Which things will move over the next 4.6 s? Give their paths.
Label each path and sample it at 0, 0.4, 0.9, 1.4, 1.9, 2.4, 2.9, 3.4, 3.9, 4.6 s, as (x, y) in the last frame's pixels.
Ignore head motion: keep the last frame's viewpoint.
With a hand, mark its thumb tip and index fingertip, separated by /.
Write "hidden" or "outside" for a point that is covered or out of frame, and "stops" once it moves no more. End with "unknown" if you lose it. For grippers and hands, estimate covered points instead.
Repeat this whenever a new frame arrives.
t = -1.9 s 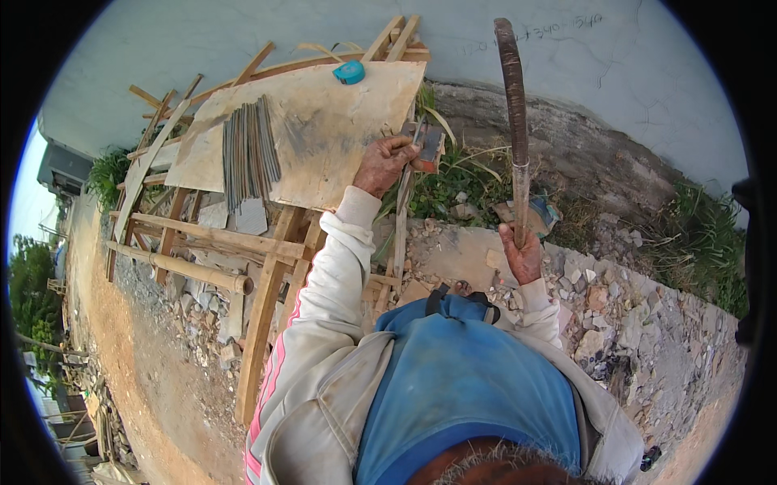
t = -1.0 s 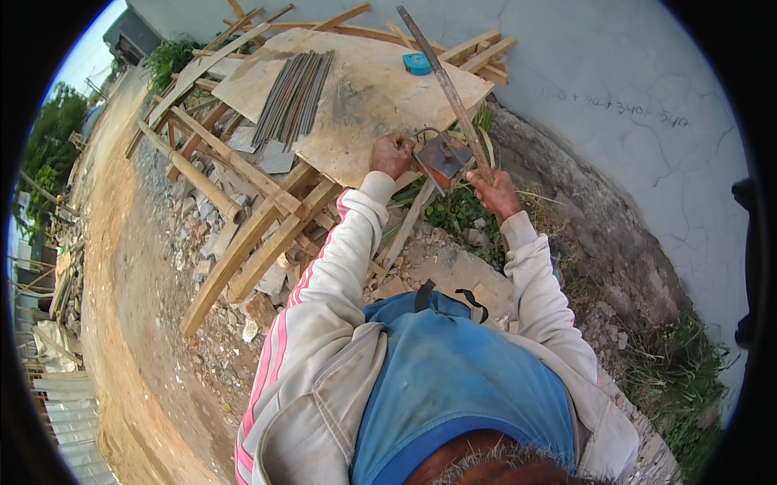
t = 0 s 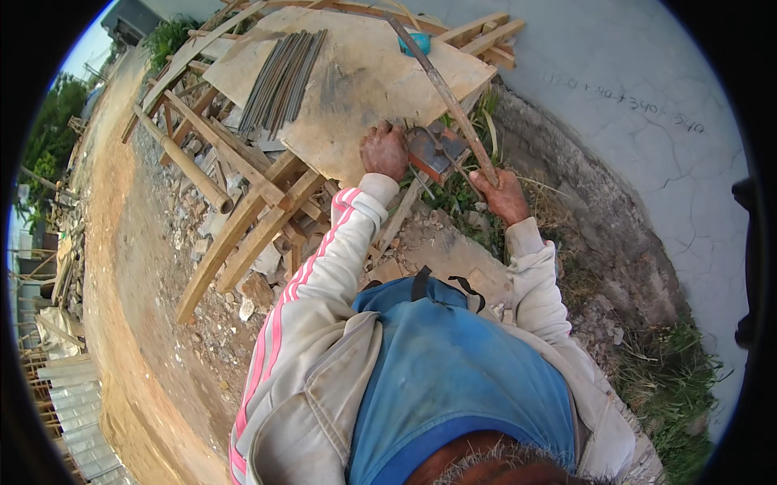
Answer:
long rusty metal bending bar: (456, 112) (529, 176) (543, 189) (541, 170) (541, 178) (542, 202) (541, 196) (524, 220) (524, 227) (513, 242)
left hand: (401, 140)/(400, 132) (403, 140)/(403, 130) (404, 141)/(405, 134) (403, 142)/(404, 133) (404, 141)/(404, 134) (407, 139)/(407, 133) (407, 138)/(407, 130) (412, 134)/(411, 127) (431, 180)/(416, 132) (437, 179)/(423, 132)
right hand: (472, 174)/(479, 184) (557, 228)/(568, 233) (588, 221)/(596, 221) (586, 168)/(599, 175) (587, 181)/(595, 186) (594, 224)/(605, 228) (587, 223)/(605, 231) (562, 278)/(583, 287) (553, 291)/(575, 304) (523, 310)/(538, 333)

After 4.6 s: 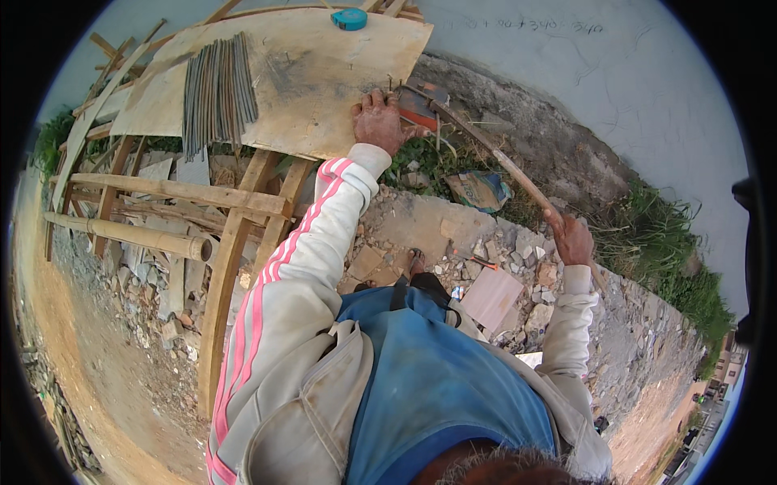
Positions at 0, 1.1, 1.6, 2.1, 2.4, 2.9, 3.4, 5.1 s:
long rusty metal bending bar: (507, 164) (503, 171) (499, 170) (491, 174) (483, 180) (496, 168) (486, 177) (484, 177)
left hand: (423, 132)/(392, 95) (424, 131)/(392, 99) (420, 129)/(392, 101) (421, 129)/(394, 101) (419, 126)/(393, 100) (420, 123)/(395, 100) (419, 124)/(397, 102) (383, 105)/(381, 97)
right hand: (546, 212)/(559, 228) (536, 224)/(552, 236) (536, 232)/(551, 239) (523, 240)/(539, 250) (506, 248)/(524, 259) (535, 234)/(549, 246) (512, 247)/(529, 258) (516, 222)/(517, 237)

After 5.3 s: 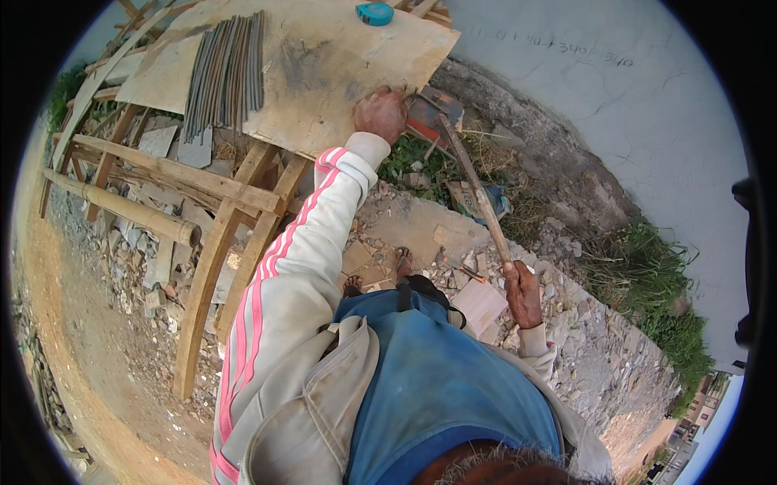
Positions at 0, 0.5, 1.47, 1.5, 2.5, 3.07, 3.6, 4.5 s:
long rusty metal bending bar: (484, 204) (498, 197) (485, 205) (485, 207) (465, 198) (451, 119) (469, 90) (445, 90)
left hand: (402, 105)/(399, 97) (408, 104)/(406, 95) (410, 103)/(407, 97) (411, 102)/(408, 96) (399, 101)/(393, 99) (396, 100)/(397, 103) (396, 117)/(391, 115) (392, 118)/(387, 110)
right hand: (509, 264)/(509, 277) (522, 258)/(522, 276) (514, 324)/(510, 347) (513, 324)/(510, 346) (466, 249)/(474, 253) (436, 147)/(427, 166) (449, 117)/(448, 125) (441, 120)/(443, 129)

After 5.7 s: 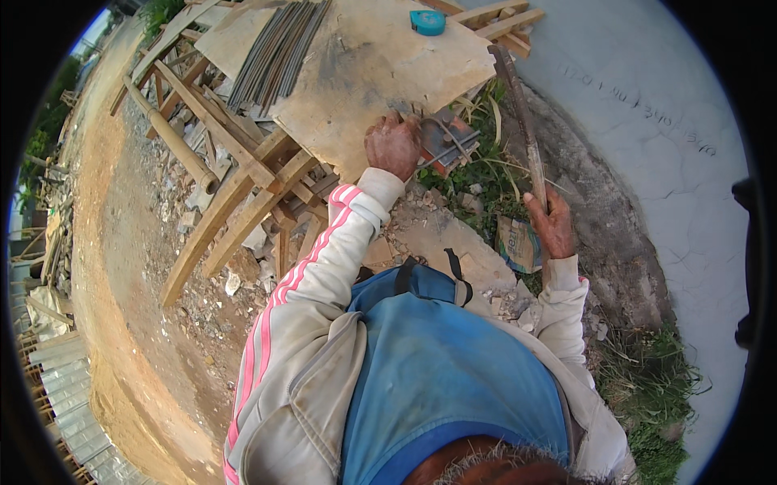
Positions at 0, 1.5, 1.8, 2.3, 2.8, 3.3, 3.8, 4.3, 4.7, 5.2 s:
long rusty metal bending bar: (534, 158) (546, 168) (546, 175) (547, 174) (542, 208) (526, 224) stops
right hand: (526, 192)/(530, 190) (559, 178)/(567, 175) (557, 186)/(565, 183) (558, 185)/(567, 183) (552, 230)/(561, 229) (528, 253)/(543, 256) (532, 251)/(548, 252) (530, 251)/(546, 250) (528, 249)/(542, 248) (555, 273)/(565, 290)

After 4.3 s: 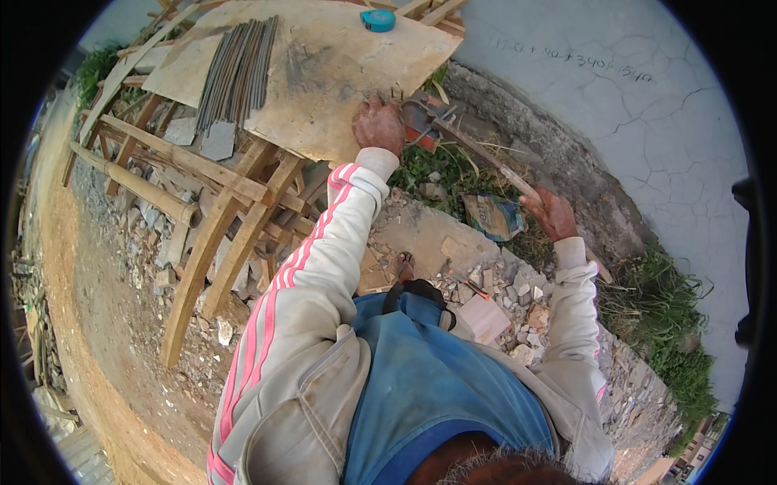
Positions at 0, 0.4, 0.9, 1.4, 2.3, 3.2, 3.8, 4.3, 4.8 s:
long rusty metal bending bar: (511, 176) (510, 177) (514, 176) (519, 177) (481, 214) (463, 232) (464, 211) (471, 220) (478, 222)
left hand: (395, 115)/(396, 106) (395, 113)/(396, 106) (394, 113)/(395, 102) (399, 112)/(400, 100) (490, 262)/(490, 232) (458, 263)/(465, 232) (431, 153)/(423, 137) (485, 209)/(488, 227) (492, 206)/(491, 224)
right hand: (522, 199)/(534, 197) (520, 198)/(530, 196) (550, 213)/(560, 227) (586, 250)/(600, 262) (514, 315)/(531, 328) (470, 347)/(471, 366) (492, 347)/(487, 366) (492, 348)/(489, 364) (513, 357)/(505, 378)

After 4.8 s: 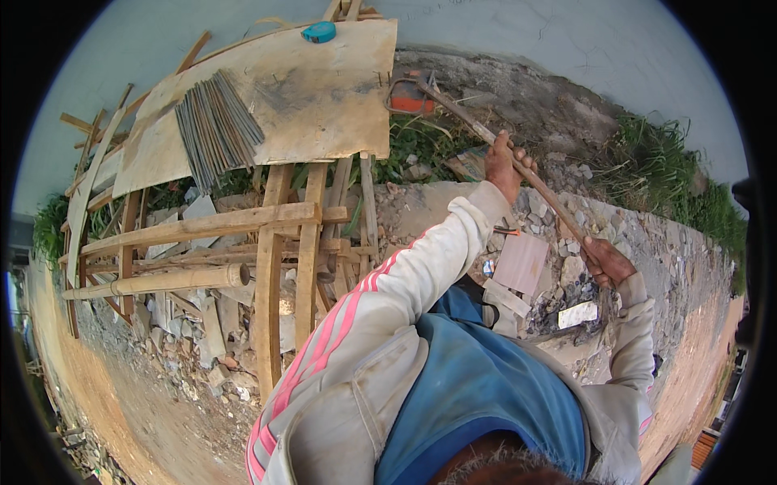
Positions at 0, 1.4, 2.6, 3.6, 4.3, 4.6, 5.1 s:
long rusty metal bending bar: (500, 148) (504, 141) (487, 105) (506, 102) (492, 86) (483, 76) (471, 66)
bent rebar stirrup: (408, 96) (408, 96) (403, 72) (392, 99) stops
left hand: (502, 131)/(509, 145) (500, 148)/(497, 157) (391, 78)/(385, 80) (365, 107)/(359, 100) (372, 106)/(364, 99) stops
right hand: (587, 237)/(590, 260) (522, 247)/(526, 254) (494, 142)/(500, 154) (516, 128)/(514, 131) (512, 94)/(519, 92) (502, 77)/(504, 74) (489, 58)/(494, 54)

